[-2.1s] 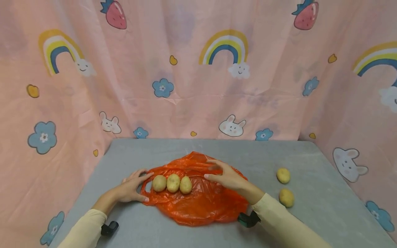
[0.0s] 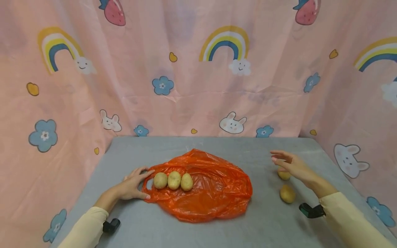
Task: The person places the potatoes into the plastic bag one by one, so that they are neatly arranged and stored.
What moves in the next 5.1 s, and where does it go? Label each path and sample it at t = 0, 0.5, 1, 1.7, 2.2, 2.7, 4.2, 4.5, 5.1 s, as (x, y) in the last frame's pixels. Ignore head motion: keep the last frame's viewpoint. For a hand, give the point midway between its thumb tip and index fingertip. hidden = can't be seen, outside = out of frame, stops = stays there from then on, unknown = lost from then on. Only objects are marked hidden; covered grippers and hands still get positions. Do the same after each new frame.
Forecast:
yellow potato: (284, 174) (284, 174) (284, 174) (283, 171) (284, 171) (285, 171) (274, 163) (269, 163) (261, 163)
right hand: (275, 154) (287, 158) (288, 169) (286, 169) (286, 170) (288, 169) (276, 162) (272, 162) (264, 161)

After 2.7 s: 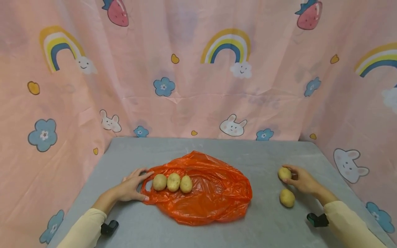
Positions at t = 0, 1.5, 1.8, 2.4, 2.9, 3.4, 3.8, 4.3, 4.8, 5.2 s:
yellow potato: (285, 174) (274, 167) (270, 167) (261, 166) (251, 168) (242, 171) (235, 173) (227, 176) (214, 183) (206, 186)
right hand: (288, 172) (276, 166) (272, 166) (264, 164) (255, 166) (245, 170) (239, 172) (231, 175) (218, 182) (210, 185)

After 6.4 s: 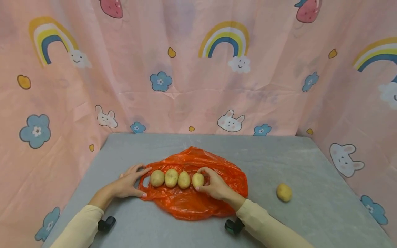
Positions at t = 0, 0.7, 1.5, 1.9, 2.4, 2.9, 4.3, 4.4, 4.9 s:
right hand: (201, 179) (200, 180) (205, 175) (212, 171) (226, 166) (239, 165) (266, 170) (267, 170) (281, 175)

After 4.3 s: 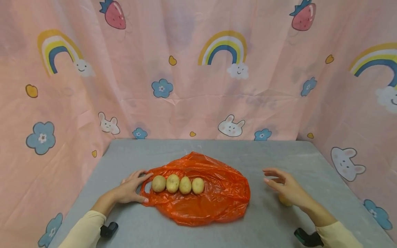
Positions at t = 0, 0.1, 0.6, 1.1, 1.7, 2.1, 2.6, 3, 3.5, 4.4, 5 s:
yellow potato: (284, 200) (284, 200) (284, 200) (284, 200) (286, 196) (285, 196) (286, 196) (285, 196) (283, 191) (266, 180) (249, 177)
right hand: (267, 174) (268, 174) (281, 178) (291, 187) (290, 194) (289, 194) (287, 194) (286, 194) (285, 190) (268, 179) (251, 177)

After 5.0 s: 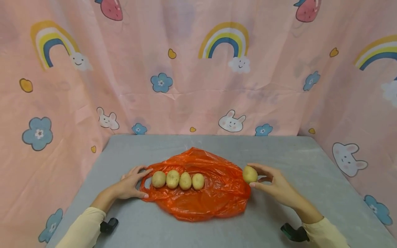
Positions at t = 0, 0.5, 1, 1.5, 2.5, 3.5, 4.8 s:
yellow potato: (250, 174) (228, 175) (219, 179) (216, 180) (212, 181) stops
right hand: (252, 173) (232, 173) (221, 177) (220, 178) (215, 180) (214, 181) (215, 177)

